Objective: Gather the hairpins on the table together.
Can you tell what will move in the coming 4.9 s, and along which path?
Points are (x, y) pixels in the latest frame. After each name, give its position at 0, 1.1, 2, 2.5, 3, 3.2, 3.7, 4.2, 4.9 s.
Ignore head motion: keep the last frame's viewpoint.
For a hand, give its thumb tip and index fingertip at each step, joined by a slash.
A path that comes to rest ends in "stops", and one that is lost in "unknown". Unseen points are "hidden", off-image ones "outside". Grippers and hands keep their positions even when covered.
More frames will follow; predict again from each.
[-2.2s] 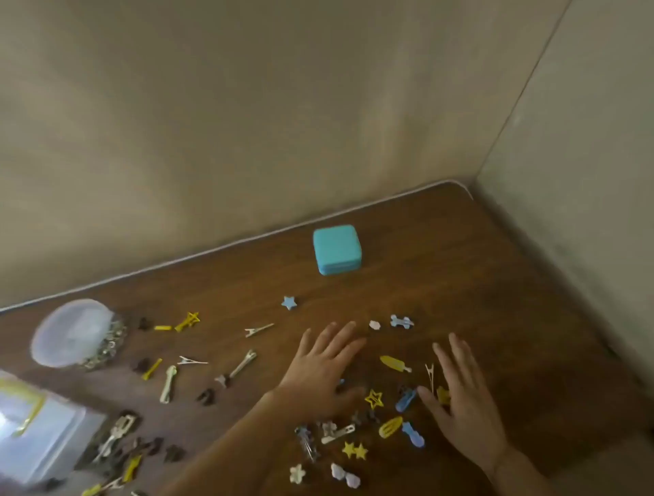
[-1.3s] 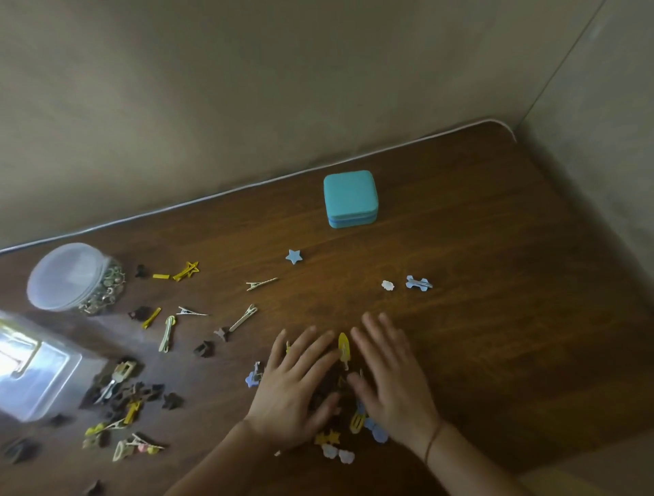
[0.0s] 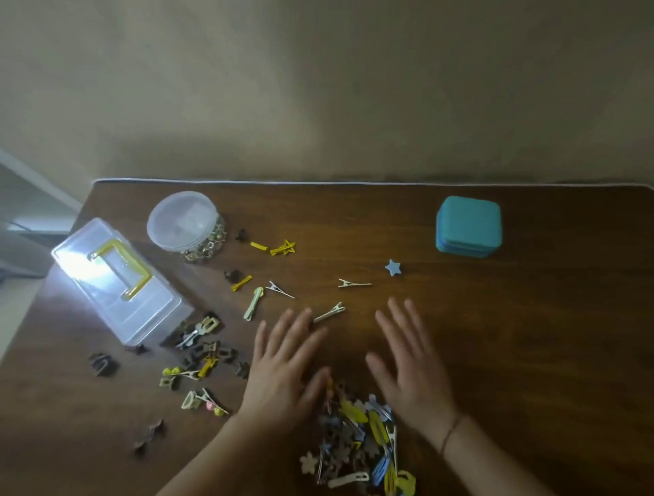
pile of assorted hair clips: (358, 440) (335, 396) (323, 402) (313, 419) (301, 415) (301, 415) (278, 418) (324, 416) (333, 423)
yellow star outline clip: (284, 248) (284, 248) (245, 323) (220, 369) (337, 354) stops
left hand: (326, 366)/(323, 328) (311, 385)/(313, 342) (265, 311)/(260, 285) (268, 389)/(270, 352) (129, 366)/(125, 337) (151, 394)/(154, 356) (192, 384)/(190, 336) (291, 428)/(285, 366) (316, 397)/(315, 345)
right hand: (371, 350)/(376, 310) (329, 377)/(309, 350) (291, 322)/(275, 302) (280, 379)/(267, 351) (169, 380)/(165, 350) (194, 404)/(193, 369) (269, 405)/(280, 364) (331, 438)/(360, 393) (354, 413)/(376, 376)

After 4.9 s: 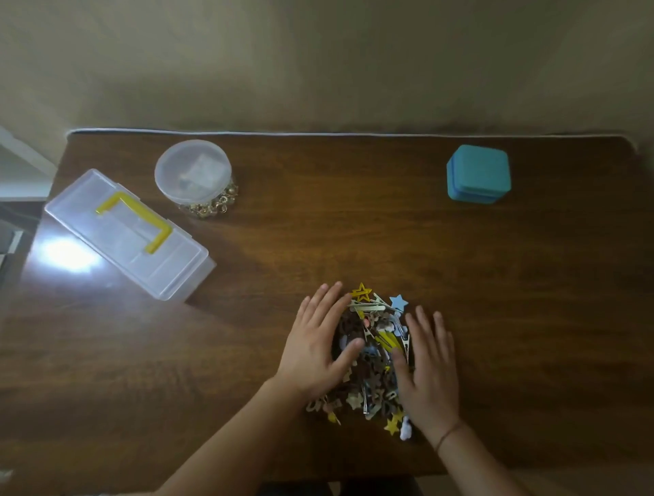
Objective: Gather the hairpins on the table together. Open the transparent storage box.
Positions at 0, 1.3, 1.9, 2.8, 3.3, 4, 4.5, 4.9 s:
clear compartment storage box with yellow handle: (130, 236) (130, 236) (219, 285) (326, 218) (346, 221) (371, 232) (372, 232) (370, 238)
left hand: (362, 333)/(349, 290) (117, 252)/(110, 238) (208, 322)/(202, 284) (297, 232)/(297, 236) (301, 259)/(282, 231) (338, 257)/(307, 211) (336, 262)/(305, 208) (333, 273)/(301, 220)
right hand: (393, 345)/(405, 314) (203, 285)/(211, 249) (251, 277)/(244, 272) (347, 259)/(361, 228) (343, 265)/(345, 193) (397, 262)/(361, 210) (398, 266)/(360, 212) (405, 213)/(385, 179)

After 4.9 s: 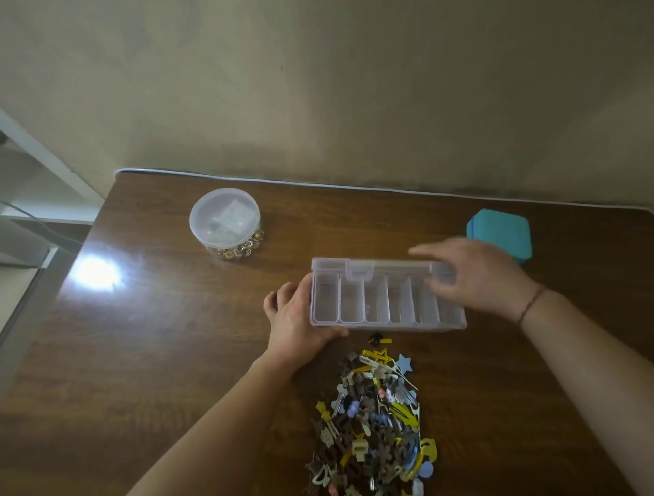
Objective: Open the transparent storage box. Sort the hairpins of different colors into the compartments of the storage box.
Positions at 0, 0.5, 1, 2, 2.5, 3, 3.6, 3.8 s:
clear compartment storage box with yellow handle: (388, 297) (386, 298) (387, 305) (378, 321) (382, 322) (384, 324) (370, 336) (380, 333)
cream alligator clip: hidden hidden hidden hidden (374, 375) (340, 325) (315, 334) (315, 334)
left hand: (349, 327)/(322, 271) (348, 330)/(317, 273) (348, 338)/(314, 283) (337, 358)/(307, 297) (337, 366)/(316, 301) (337, 371)/(319, 305) (336, 378)/(322, 312) (336, 377)/(319, 310)
right hand: (425, 277)/(407, 242) (443, 270)/(454, 253) (374, 360)/(372, 346) (367, 381)/(371, 378) (364, 399)/(360, 377) (322, 350)/(318, 331) (342, 372)/(336, 376) (359, 392)/(347, 380)

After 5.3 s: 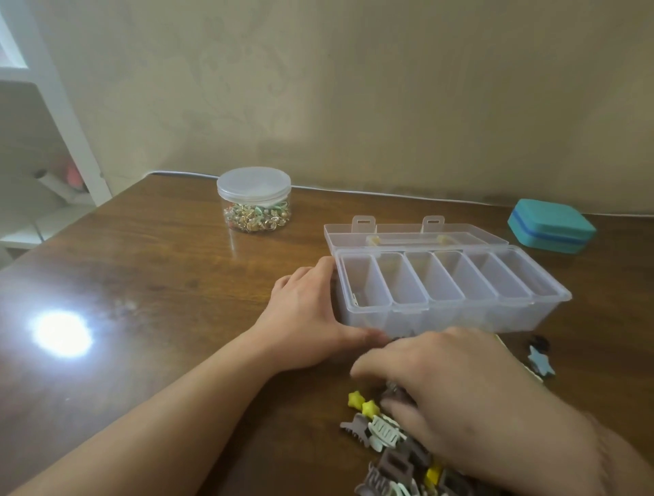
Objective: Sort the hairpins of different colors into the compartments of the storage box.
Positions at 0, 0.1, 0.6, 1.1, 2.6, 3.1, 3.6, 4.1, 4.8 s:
clip with pink and yellow beads: hidden hidden hidden hidden hidden hidden outside (394, 489) (366, 289)
small cream claw clip: (384, 433) (384, 433) (384, 433) (384, 433) (384, 433) (384, 437) (372, 384) stops
right hand: (364, 389)/(325, 350) (375, 383)/(343, 346) (386, 383)/(347, 368) (395, 298)/(373, 300) (404, 271)/(390, 262) (354, 468)/(343, 418) (367, 484)/(377, 437) outside/(350, 448) (381, 288)/(384, 274)

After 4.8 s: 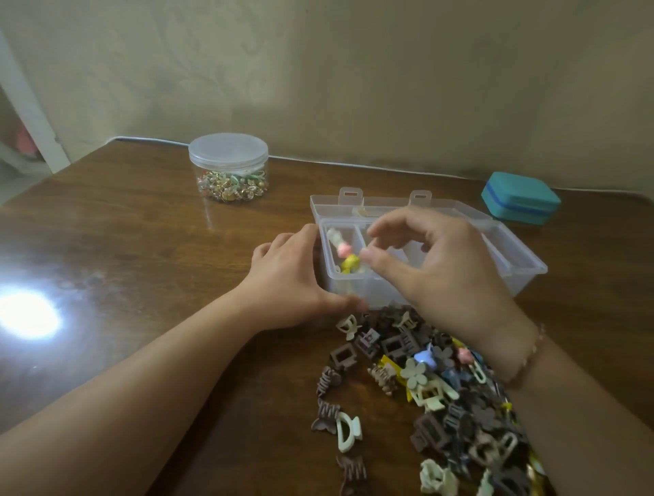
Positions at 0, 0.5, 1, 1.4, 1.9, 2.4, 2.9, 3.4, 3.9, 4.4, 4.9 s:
yellow star outline clip: hidden hidden hidden hidden hidden hidden (445, 319) (445, 319) (439, 315) (419, 261) hidden
clip with pink and yellow beads: (344, 252) (346, 265) stops
yellow hair clip: (392, 369) (392, 369) (393, 355) (395, 257) hidden hidden hidden hidden hidden hidden hidden
cream alligator clip: hidden hidden hidden hidden hidden (459, 322) (448, 330) (383, 237) (380, 280) stops
right hand: (359, 250)/(362, 236) (373, 351)/(382, 338) (380, 293)/(359, 269) (399, 245)/(401, 236) (425, 321)/(410, 311) (451, 321)/(433, 306) (456, 317)/(457, 321) (388, 253)/(391, 252) (423, 305)/(419, 297) (414, 253)/(425, 251) (459, 286)/(447, 291)

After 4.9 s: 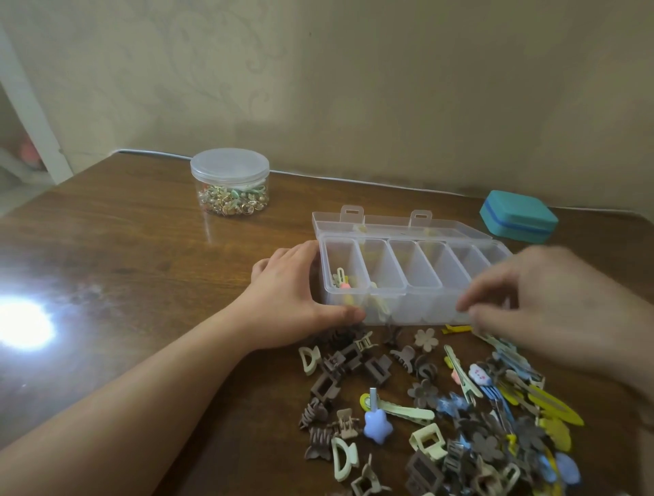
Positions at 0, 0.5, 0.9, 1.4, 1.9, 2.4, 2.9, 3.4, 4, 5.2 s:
small yellow bar clip: (458, 329) (428, 296) (403, 269) hidden hidden hidden hidden hidden hidden hidden
long cream clip with yellow beads: (398, 409) (398, 409) (398, 409) (398, 409) (408, 355) (379, 271) (371, 279) (371, 279) (371, 279) hidden
puffy blue star clip: (377, 425) (377, 425) (377, 425) (377, 425) (377, 425) (377, 425) (377, 425) (378, 361) (377, 288) hidden
right hand: (459, 307)/(447, 313) (418, 328)/(422, 328) (405, 265)/(400, 270) (387, 386)/(398, 369) (398, 358)/(413, 349) (380, 265)/(393, 275) (372, 350)/(361, 331) (369, 370)/(346, 342) (429, 333)/(435, 329) (434, 250)/(417, 250)

